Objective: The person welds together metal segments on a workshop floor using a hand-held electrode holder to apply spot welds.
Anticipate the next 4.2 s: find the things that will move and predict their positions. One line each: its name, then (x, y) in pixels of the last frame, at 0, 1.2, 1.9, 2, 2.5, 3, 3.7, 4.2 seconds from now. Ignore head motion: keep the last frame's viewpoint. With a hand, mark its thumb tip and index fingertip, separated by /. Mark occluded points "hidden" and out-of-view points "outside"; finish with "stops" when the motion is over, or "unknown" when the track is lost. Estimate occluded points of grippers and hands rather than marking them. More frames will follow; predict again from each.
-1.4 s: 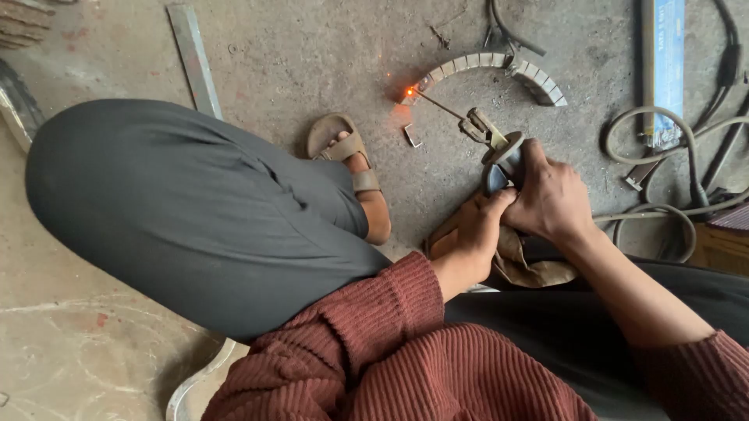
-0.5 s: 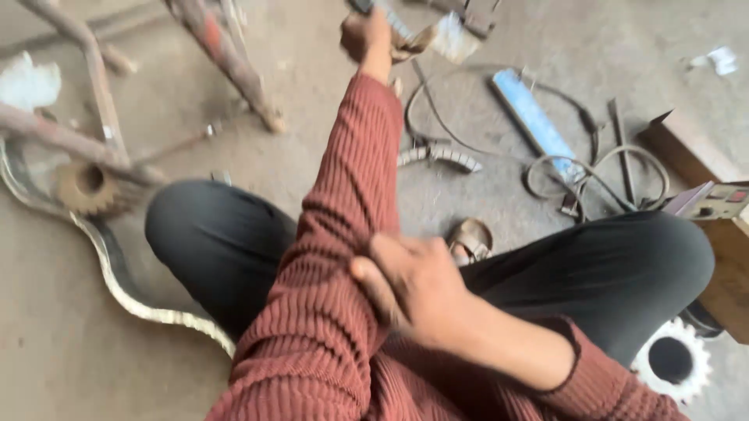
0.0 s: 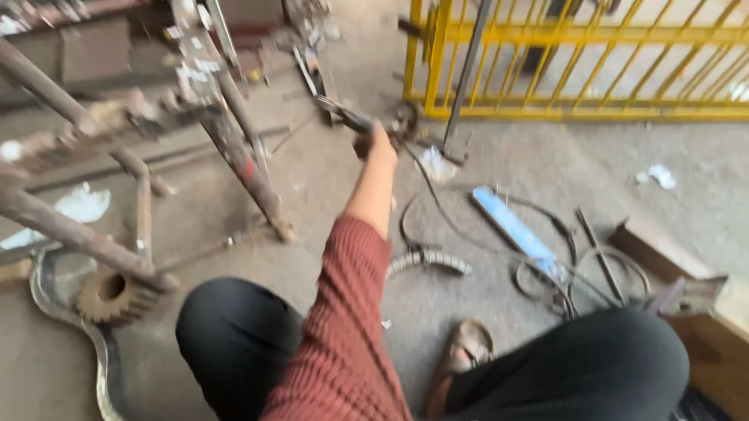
welding electrode holder: (353, 120) (464, 215) (469, 226) (474, 228) (454, 231) (435, 233) stops
brown cloth rag: (393, 131) (425, 299) (283, 392) (325, 370) (422, 326) (416, 327) (413, 322) (416, 327)
left hand: (388, 116)/(386, 126) (430, 233)/(428, 236) (422, 251)/(405, 219) (416, 244)/(395, 199) (453, 266)/(456, 257) (433, 269)/(432, 250) (426, 267)/(427, 245) (428, 269)/(423, 252)
right hand: (434, 332)/(442, 326) (445, 238)/(468, 217) (453, 251)/(471, 227) (456, 250)/(475, 226) (455, 247)/(459, 232) (521, 268)/(530, 240) (549, 285)/(557, 259) (534, 284)/(541, 256)

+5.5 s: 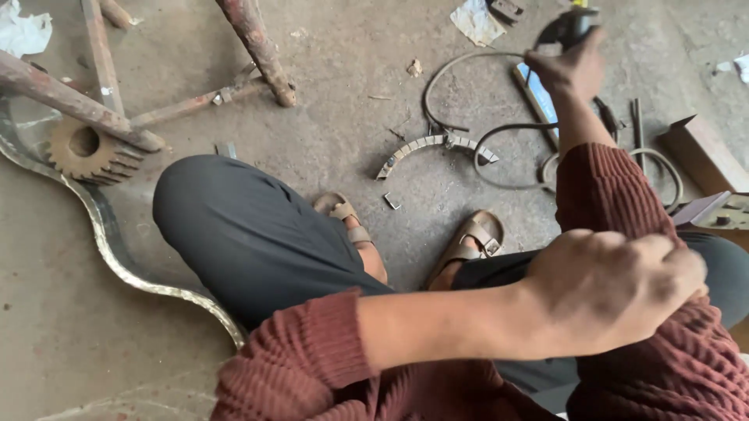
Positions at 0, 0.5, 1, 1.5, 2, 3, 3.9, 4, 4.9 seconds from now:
welding electrode holder: (566, 30) (646, 45) (674, 32) hidden hidden (583, 101) (450, 187) (438, 184) (442, 172)
brown cloth rag: hidden hidden hidden (520, 392) (439, 314) hidden (435, 280) (434, 265) (434, 251)
left hand: (699, 287)/(659, 284) (618, 295)/(591, 291) outside (679, 405)/(662, 409) (435, 332)/(436, 327) (448, 271)/(447, 262) (438, 202)/(460, 219) (439, 200)/(455, 216) (445, 194)/(450, 207)
right hand: (531, 55)/(586, 32) (634, 34)/(697, 18) (670, 23)/(729, 3) (678, 36)/(731, 12) unknown

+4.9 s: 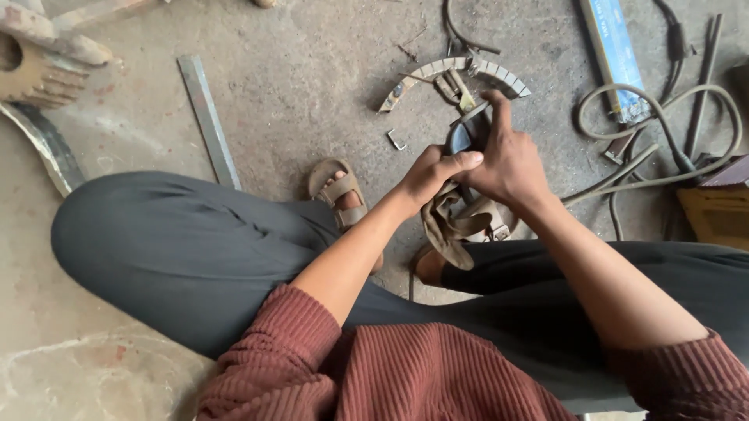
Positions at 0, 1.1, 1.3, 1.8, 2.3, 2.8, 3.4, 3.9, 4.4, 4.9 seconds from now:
welding electrode holder: (470, 125) (460, 132) (461, 127) (461, 130) stops
right hand: (459, 157)/(492, 91) (453, 163)/(479, 100) (453, 163)/(480, 100) (452, 166)/(479, 103) (448, 168)/(473, 102) stops

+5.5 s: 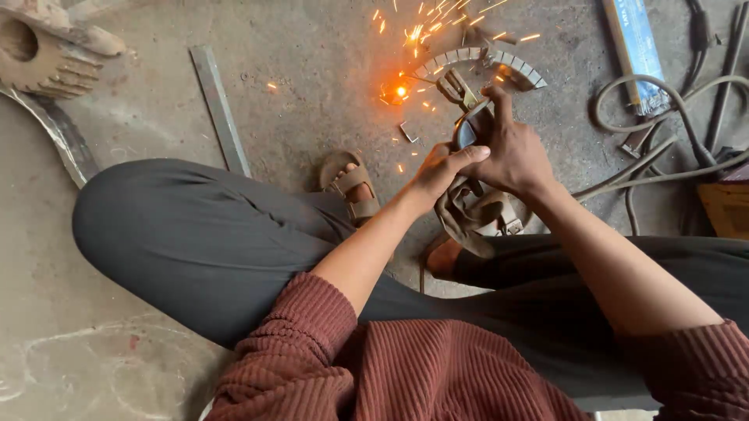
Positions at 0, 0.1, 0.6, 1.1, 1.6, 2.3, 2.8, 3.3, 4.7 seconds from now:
welding electrode holder: (474, 118) (474, 119) (474, 123) (473, 122) (474, 123) (473, 123) (474, 121) (558, 76) (727, 38)
brown cloth rag: (465, 215) (465, 216) (465, 217) (464, 218) (465, 217) (464, 217) (465, 217) (465, 217) (445, 30)
curved segmented metal tube: (467, 54) (467, 54) (467, 54) (467, 54) (467, 54) (467, 54) (467, 54) (467, 54) (501, 52)
left hand: (480, 151)/(486, 157) (480, 151)/(487, 158) (480, 152)/(486, 162) (479, 152)/(484, 161) (480, 152)/(486, 164) (479, 152)/(484, 163) (480, 152)/(486, 160) (478, 153)/(482, 144) (443, 75)/(436, 56)
right hand: (462, 157)/(492, 90) (465, 154)/(492, 91) (467, 157)/(489, 94) (455, 158)/(491, 91) (465, 157)/(491, 93) (457, 160)/(490, 96) (463, 157)/(492, 92) (516, 109)/(585, 35) (668, 67)/outside

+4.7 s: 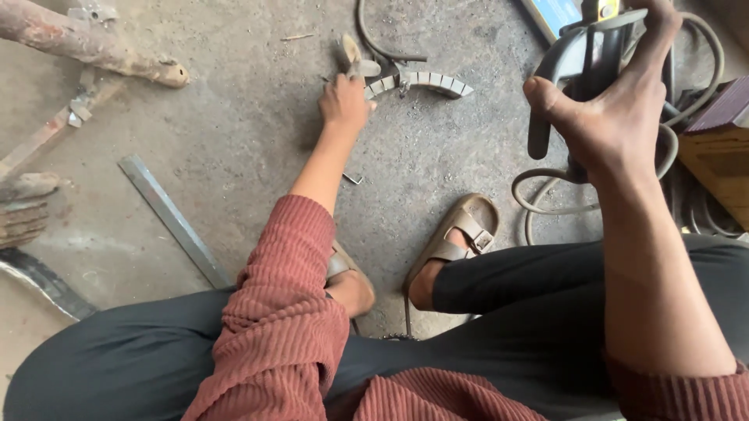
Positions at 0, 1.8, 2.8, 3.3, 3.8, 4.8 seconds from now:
welding electrode holder: (591, 61) (551, 63) (532, 164) (525, 167) (505, 160) (491, 152)
brown cloth rag: (355, 61) (234, 39) (301, 116) (316, 120) (320, 125) (320, 125)
curved segmented metal tube: (406, 80) (373, 94) (368, 110) (375, 115) (379, 111) (370, 112)
left hand: (369, 104)/(355, 87) (229, 21)/(210, 19) (282, 83)/(282, 76) (299, 109)/(292, 78) (301, 108)/(303, 82) (300, 103)/(306, 79)
right hand: (539, 106)/(639, 14) (507, 110)/(610, 12) (488, 181)/(558, 131) (484, 186)/(551, 133) (471, 185)/(531, 129) (460, 176)/(515, 124)

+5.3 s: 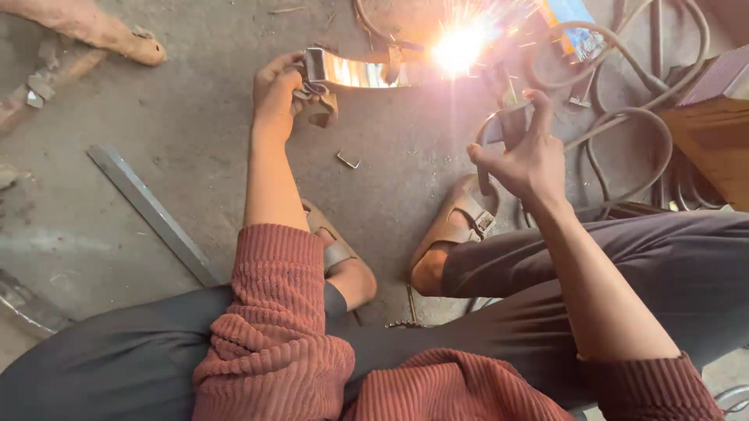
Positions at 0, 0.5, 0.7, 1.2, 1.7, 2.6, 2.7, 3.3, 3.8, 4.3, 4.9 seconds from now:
welding electrode holder: (508, 123) (515, 116) (509, 119) (505, 116) (501, 118) (495, 118) (491, 118) (487, 118) (488, 115) (475, 118) (475, 117)
right hand: (475, 149)/(532, 95) (480, 142)/(542, 87) (475, 146)/(532, 88) (472, 144)/(527, 90) (468, 145)/(523, 89) (463, 146)/(517, 91) (459, 147)/(512, 90) (455, 148)/(507, 89) (456, 144)/(510, 86) (447, 148)/(497, 88) (446, 147)/(495, 90)

